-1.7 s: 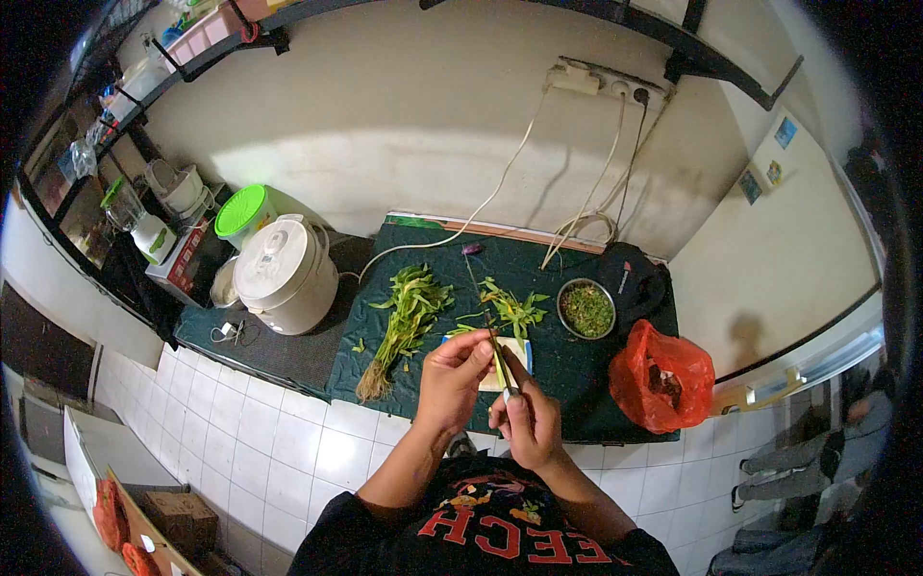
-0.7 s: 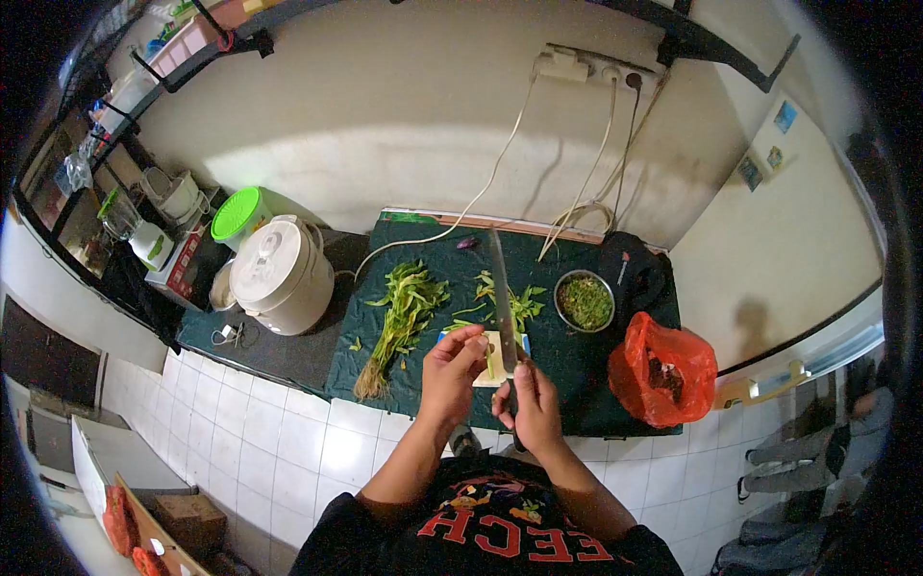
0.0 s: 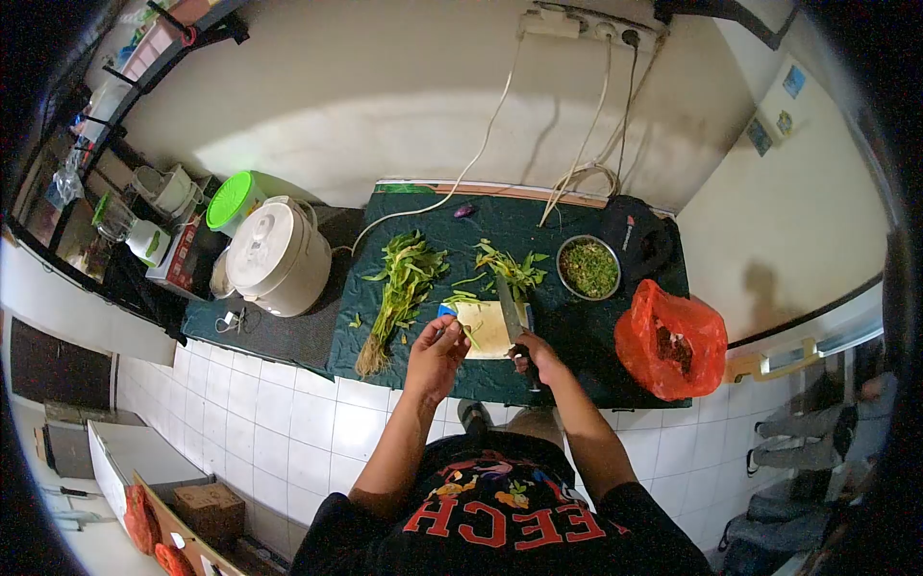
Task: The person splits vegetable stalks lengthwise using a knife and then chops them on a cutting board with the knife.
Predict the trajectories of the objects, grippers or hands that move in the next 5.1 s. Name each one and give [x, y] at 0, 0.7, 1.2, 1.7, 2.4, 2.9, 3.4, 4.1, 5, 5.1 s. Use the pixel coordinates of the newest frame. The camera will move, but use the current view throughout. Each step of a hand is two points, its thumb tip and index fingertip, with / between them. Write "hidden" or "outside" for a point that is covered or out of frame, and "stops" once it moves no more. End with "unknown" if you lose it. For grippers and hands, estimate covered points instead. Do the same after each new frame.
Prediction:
kitchen knife with black handle: [513, 325] [525, 320] [470, 333] [466, 329] [468, 332] [467, 330] [467, 327] [463, 318] stops
right hand: [518, 337]/[513, 338] [537, 334]/[527, 339] [505, 368]/[489, 388] [499, 371]/[492, 396] [505, 374]/[484, 363] [501, 377]/[486, 354] [500, 371]/[485, 346] [493, 366]/[486, 381] [486, 364]/[477, 369] [486, 365]/[473, 361]

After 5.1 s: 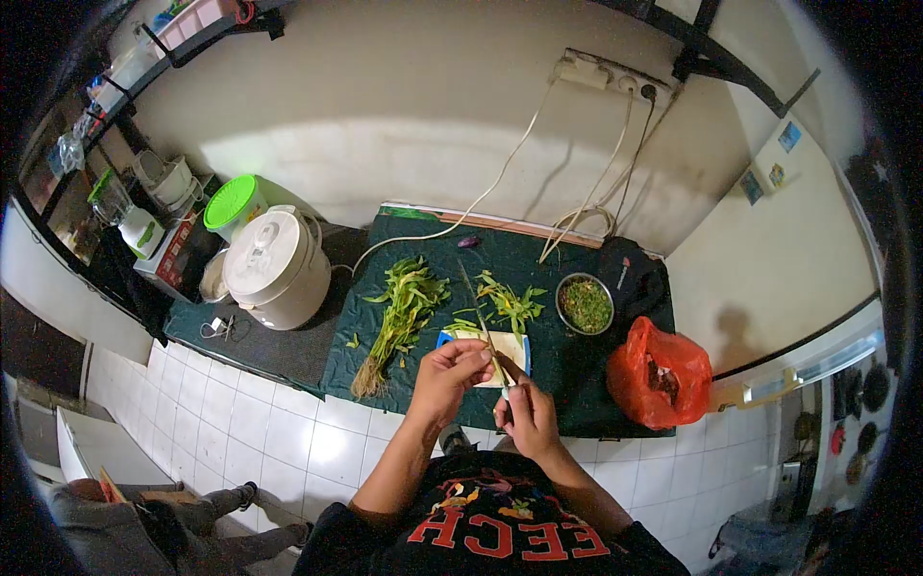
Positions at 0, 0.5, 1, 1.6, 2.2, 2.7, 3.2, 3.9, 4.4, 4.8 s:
kitchen knife with black handle: [487, 340] [490, 340] [491, 348] [502, 343] [522, 339] [545, 341] [546, 333] [540, 331] [538, 337] [529, 336]
short green vegetable stalk: [496, 366] [496, 369] [494, 372] [506, 369] [515, 365] [532, 361] [538, 360] [532, 349] [533, 356] [536, 361]
left hand: [481, 355]/[484, 347] [478, 354]/[483, 347] [480, 359]/[487, 355] [496, 358]/[501, 351] [510, 350]/[512, 347] [528, 344]/[531, 344] [535, 345]/[535, 345] [532, 343]/[532, 338] [522, 346]/[525, 345] [528, 351]/[532, 352]
right hand: [513, 388]/[498, 384] [516, 385]/[497, 396] [507, 393]/[496, 370] [518, 383]/[509, 403] [537, 351]/[521, 376] [562, 344]/[543, 365] [564, 341]/[550, 370] [567, 343]/[565, 373] [564, 349]/[563, 376] [554, 358]/[538, 366]

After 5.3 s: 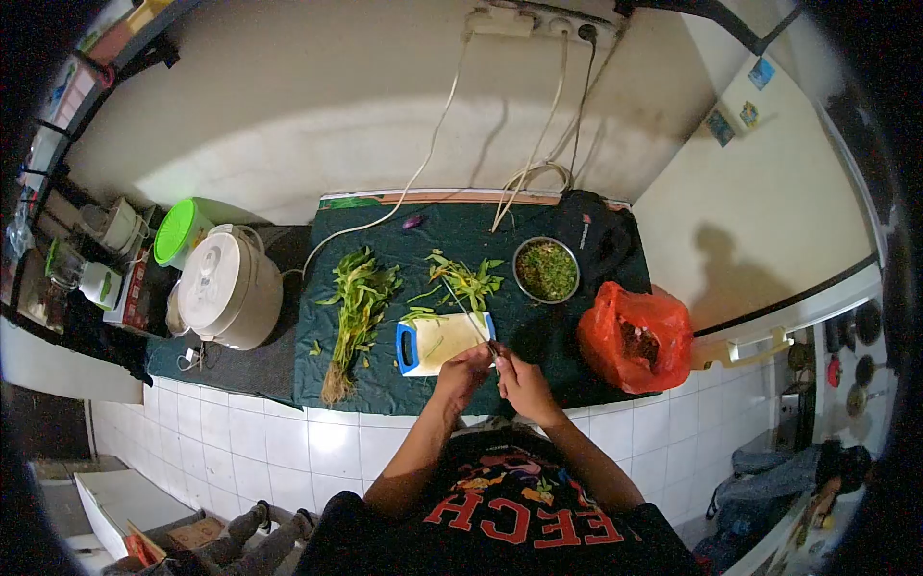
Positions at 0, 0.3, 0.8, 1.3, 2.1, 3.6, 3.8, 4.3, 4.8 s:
kitchen knife with black handle: [476, 328] [482, 334] [502, 347] [520, 350] [524, 352] [492, 342] [493, 342] [484, 358] [483, 366]
short green vegetable stalk: [490, 360] [496, 364] [504, 370] [510, 378] [516, 376] hidden [431, 347] [457, 349] [482, 368]
left hand: [483, 349]/[492, 349] [487, 357]/[495, 357] [499, 363]/[499, 362] [504, 362]/[510, 356] [508, 364]/[512, 359] [436, 347]/[432, 341] [438, 344]/[434, 339] [453, 338]/[451, 325] [477, 356]/[466, 340]
right hand: [501, 359]/[496, 367] [498, 367]/[494, 372] [520, 356]/[511, 381] [537, 358]/[526, 390] [544, 362]/[529, 394] [503, 346]/[498, 371] [501, 362]/[503, 375] [502, 384]/[489, 378] [510, 414]/[498, 386]

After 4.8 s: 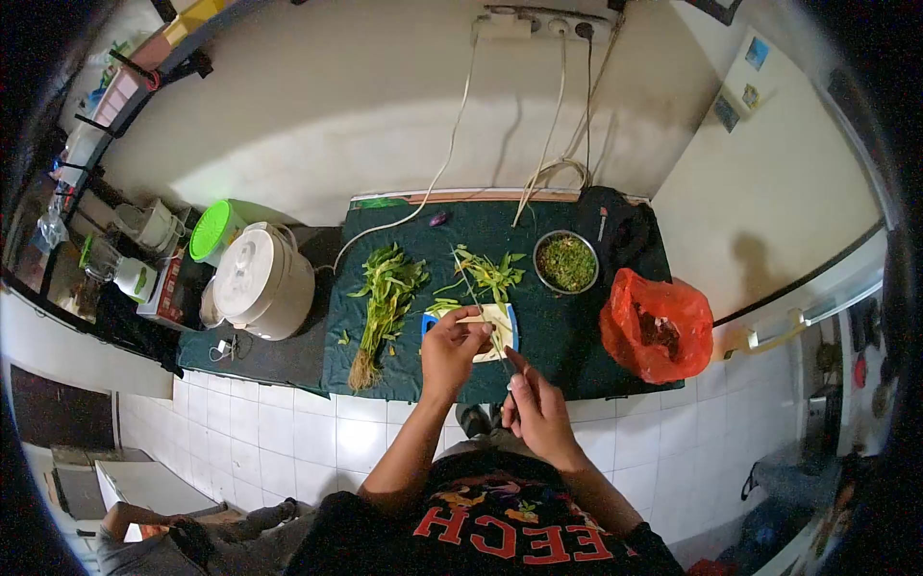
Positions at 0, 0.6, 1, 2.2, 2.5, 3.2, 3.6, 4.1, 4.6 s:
kitchen knife with black handle: [492, 334] [500, 348] [484, 332] [482, 278] [506, 299] [509, 311] [477, 301] [429, 292] [434, 291]
short green vegetable stalk: [493, 340] [500, 353] [493, 348] [458, 300] [490, 320] [517, 344] [485, 334] [446, 326] [447, 330]
left hand: [488, 327]/[479, 313] [494, 347]/[486, 329] [489, 336]/[480, 320] [446, 293]/[455, 277] [477, 312]/[485, 296] [503, 336]/[512, 317] [474, 321]/[484, 302] [431, 308]/[447, 291] [431, 314]/[439, 299]
right hand: [517, 379]/[507, 355] [527, 387]/[518, 407] [511, 382]/[508, 393] [504, 324]/[469, 367] [533, 350]/[491, 345] [534, 368]/[519, 384] [492, 356]/[484, 325] [448, 343]/[449, 305] [446, 348]/[448, 310]

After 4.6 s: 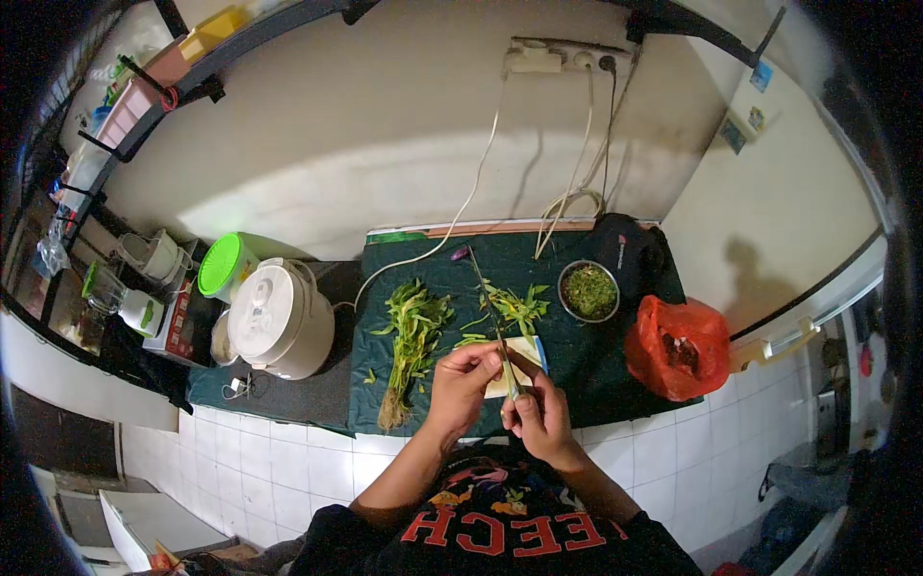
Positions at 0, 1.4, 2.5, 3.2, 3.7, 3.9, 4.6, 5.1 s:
kitchen knife with black handle: [500, 338] [526, 344] [546, 334] [603, 336] [605, 359] [607, 362] [608, 371] [610, 375]
short green vegetable stalk: [509, 374] [494, 364] [511, 366] [551, 370] [574, 369] [574, 372] [584, 381] [586, 387]
left hand: [494, 360]/[498, 344] [482, 358]/[488, 353] [503, 346]/[508, 347] [550, 365]/[550, 346] [568, 374]/[569, 357] [568, 376]/[569, 359] [576, 384]/[580, 368] [580, 388]/[586, 371]
right hand: [520, 394]/[511, 356] [539, 348]/[529, 362] [530, 391]/[543, 366] [593, 379]/[578, 364] [633, 408]/[592, 398] [633, 413]/[596, 394] [636, 425]/[597, 399] [635, 433]/[597, 407]

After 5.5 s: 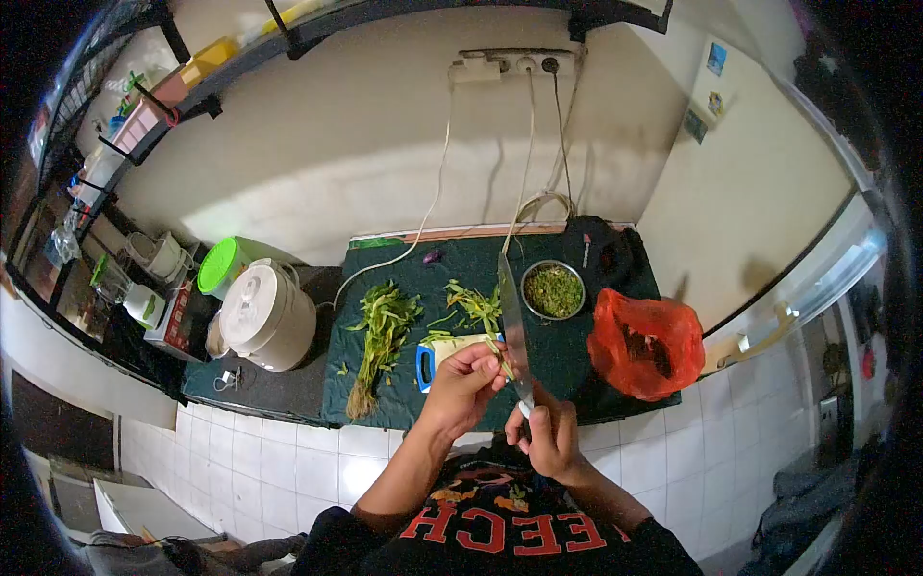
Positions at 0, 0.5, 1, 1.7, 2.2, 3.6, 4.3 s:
kitchen knife with black handle: [516, 350] [537, 352] [538, 351] [539, 349] [535, 360] [552, 347] [550, 354]
short green vegetable stalk: [500, 360] [514, 362] [516, 362] [516, 365] [515, 367] [529, 358] [540, 367]
left hand: [492, 360]/[503, 348] [509, 362]/[516, 348] [511, 364]/[519, 352] [510, 369]/[517, 354] [512, 375]/[517, 359] [524, 362]/[530, 347] [536, 370]/[538, 355]
right hand: [541, 404]/[510, 372] [559, 406]/[529, 376] [560, 407]/[529, 381] [560, 409]/[525, 389] [557, 414]/[522, 393] [570, 397]/[533, 402] [557, 395]/[539, 364]

